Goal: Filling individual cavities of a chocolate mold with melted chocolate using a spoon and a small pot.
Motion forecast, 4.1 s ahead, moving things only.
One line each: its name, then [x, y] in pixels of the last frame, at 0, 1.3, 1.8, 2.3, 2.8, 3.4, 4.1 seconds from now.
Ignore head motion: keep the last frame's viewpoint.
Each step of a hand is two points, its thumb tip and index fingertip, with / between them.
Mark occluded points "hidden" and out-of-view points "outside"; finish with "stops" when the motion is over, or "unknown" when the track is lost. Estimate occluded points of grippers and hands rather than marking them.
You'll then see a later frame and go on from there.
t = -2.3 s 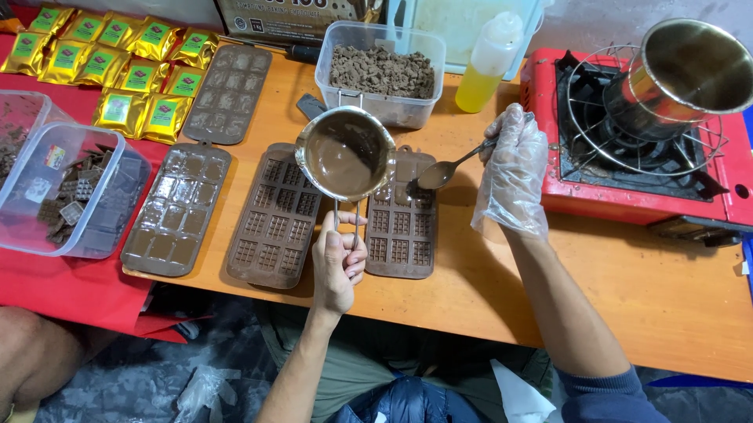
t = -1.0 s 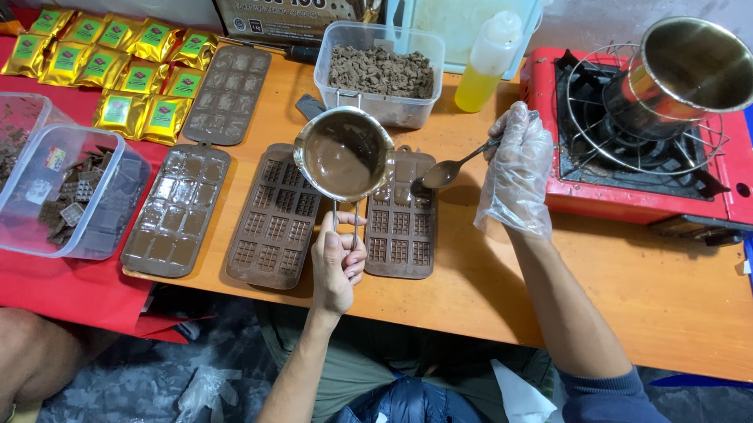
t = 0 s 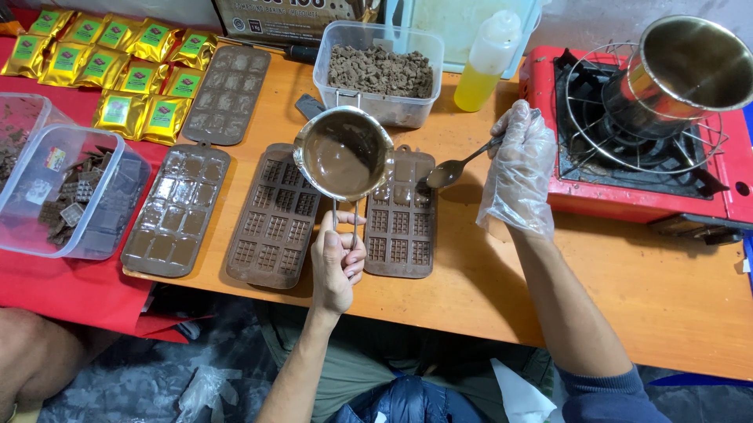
right hand: [525, 103]/[498, 129] [522, 106]/[498, 133] [520, 105]/[495, 134] [517, 111]/[499, 134] [520, 111]/[497, 136] [516, 111]/[508, 136] [528, 111]/[514, 131]

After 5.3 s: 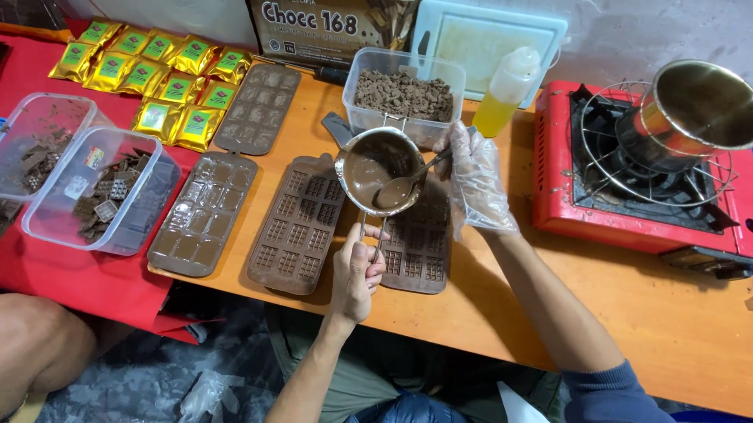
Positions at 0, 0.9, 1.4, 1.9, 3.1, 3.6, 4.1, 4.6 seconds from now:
small steel melting pot with wire handle: [381, 172] [376, 171] [362, 169] stops
metal spoon: [415, 176] [417, 192] [455, 178] [431, 186] stops
left hand: [363, 243]/[387, 242] [342, 247]/[383, 239] [328, 250]/[377, 235] [326, 253]/[374, 235] [336, 250]/[375, 234] stops
right hand: [459, 122]/[441, 148] [454, 140]/[444, 159] [502, 126]/[499, 144] [472, 131]/[455, 156] [469, 133]/[451, 157] stops

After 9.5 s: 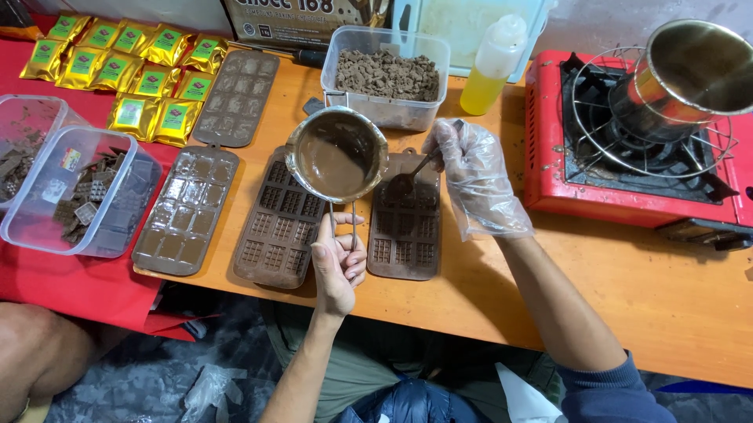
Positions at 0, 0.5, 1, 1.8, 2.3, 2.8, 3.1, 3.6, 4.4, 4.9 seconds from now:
small steel melting pot with wire handle: [338, 154] [338, 154] [338, 154] [337, 154] [337, 154] [333, 155] [335, 155] [334, 156] [356, 158] [355, 156]
metal spoon: [416, 170] [417, 170] [419, 166] [411, 166] [421, 163] [424, 165] [422, 173] [424, 167] [393, 168] [393, 172]
left hand: [314, 242]/[359, 222] [314, 242]/[359, 222] [313, 242]/[359, 223] [313, 242]/[359, 222] [314, 242]/[360, 223] [313, 240]/[358, 222] [313, 239]/[358, 222] [315, 238]/[358, 221] [339, 242]/[371, 229] [338, 241]/[370, 228]
right hand: [445, 117]/[429, 145] [446, 117]/[431, 145] [448, 115]/[433, 142] [442, 118]/[424, 143] [467, 112]/[450, 134] [470, 113]/[463, 133] [462, 115]/[450, 137] [468, 104]/[452, 131] [438, 110]/[419, 138] [434, 122]/[423, 143]

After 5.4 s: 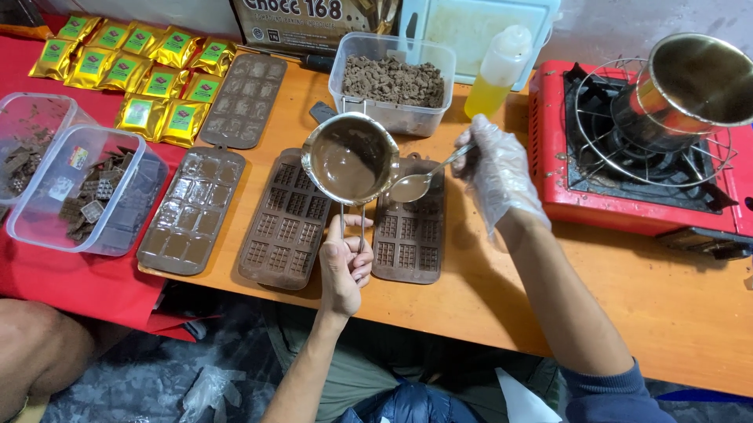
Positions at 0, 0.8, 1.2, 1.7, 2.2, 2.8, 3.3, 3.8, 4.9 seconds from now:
metal spoon: [431, 174] [445, 174] [445, 176] [446, 176] [445, 176] [443, 177] stops
right hand: [476, 114]/[467, 135] [483, 118]/[462, 146] [479, 121]/[459, 149] [479, 126]/[460, 149] [476, 128]/[457, 151] [473, 131]/[456, 152] [470, 132]/[453, 154] [467, 132]/[451, 154] [475, 129]/[457, 152]

